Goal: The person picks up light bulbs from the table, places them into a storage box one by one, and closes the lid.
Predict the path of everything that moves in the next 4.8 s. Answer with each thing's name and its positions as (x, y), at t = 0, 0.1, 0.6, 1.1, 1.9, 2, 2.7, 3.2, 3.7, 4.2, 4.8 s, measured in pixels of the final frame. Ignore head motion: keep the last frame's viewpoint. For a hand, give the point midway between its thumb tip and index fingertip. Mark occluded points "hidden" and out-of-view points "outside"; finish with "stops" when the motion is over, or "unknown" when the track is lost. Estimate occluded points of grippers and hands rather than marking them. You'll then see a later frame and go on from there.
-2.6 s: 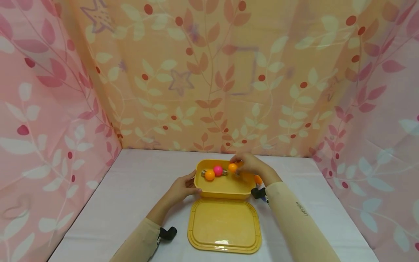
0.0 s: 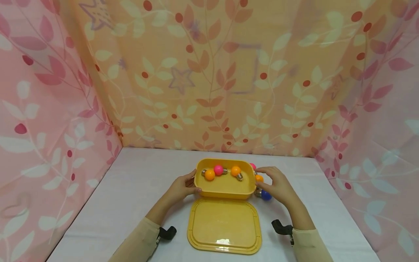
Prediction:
blue light bulb: (265, 195) (265, 195) (265, 195) (265, 195) (267, 194) (268, 194) (274, 185) (269, 177) (255, 169) (238, 164) (227, 169)
right hand: (256, 178) (257, 179) (264, 182) (267, 189) (266, 195) (267, 194) (275, 186) (270, 177) (255, 170) (238, 165) (227, 169)

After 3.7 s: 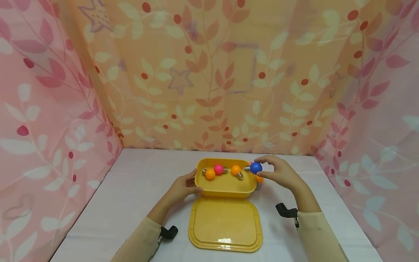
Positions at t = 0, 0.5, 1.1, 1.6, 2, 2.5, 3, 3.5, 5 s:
blue light bulb: (255, 168) (238, 163) (227, 168) (219, 174) (212, 176) (208, 180) (212, 183) (219, 188) (219, 188)
right hand: (255, 169) (238, 164) (227, 168) (218, 174) (212, 176) (207, 180) (209, 182) (217, 174) (245, 170)

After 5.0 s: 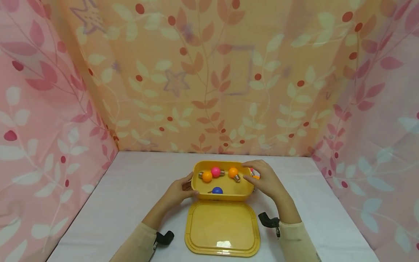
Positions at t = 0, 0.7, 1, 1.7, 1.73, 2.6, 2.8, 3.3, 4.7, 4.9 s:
orange light bulb: (257, 178) (257, 178) (257, 178) (257, 181) (257, 181) (260, 178) (261, 177) (262, 172) (250, 167) (245, 167)
right hand: (242, 173) (258, 173) (257, 178) (253, 184) (253, 184) (258, 181) (259, 180) (262, 174) (250, 171) (245, 171)

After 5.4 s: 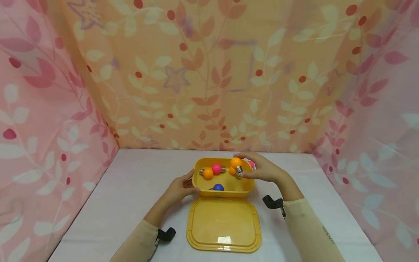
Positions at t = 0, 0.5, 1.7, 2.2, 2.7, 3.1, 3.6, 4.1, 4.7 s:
orange light bulb: (236, 164) (230, 169) (219, 178) (217, 184) (238, 187) stops
right hand: (237, 167) (232, 168) (224, 179) (222, 180) (224, 172) (231, 169) (246, 165) (258, 161) (255, 167)

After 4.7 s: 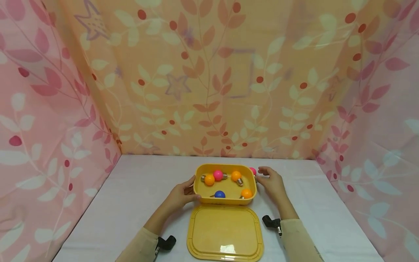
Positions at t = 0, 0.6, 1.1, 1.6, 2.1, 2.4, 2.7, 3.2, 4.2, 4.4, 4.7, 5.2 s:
pink light bulb: (253, 172) (253, 172) (254, 172) (257, 170) (261, 166) (261, 163) (256, 163) (248, 166) (227, 169) (224, 173) (221, 176) (221, 182)
right hand: (257, 173) (256, 177) (256, 177) (260, 174) (265, 169) (265, 166) (261, 166) (254, 169) (230, 169) (227, 171) (224, 174) (223, 178)

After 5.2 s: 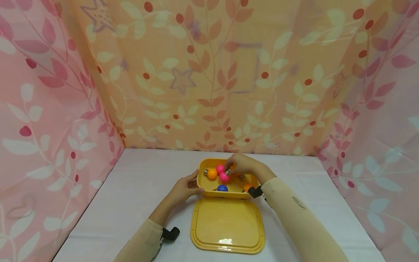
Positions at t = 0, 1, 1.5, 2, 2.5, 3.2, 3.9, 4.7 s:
right hand: (226, 173) (228, 172) (234, 171) (244, 175) (254, 181) (261, 189) (264, 199) (263, 211)

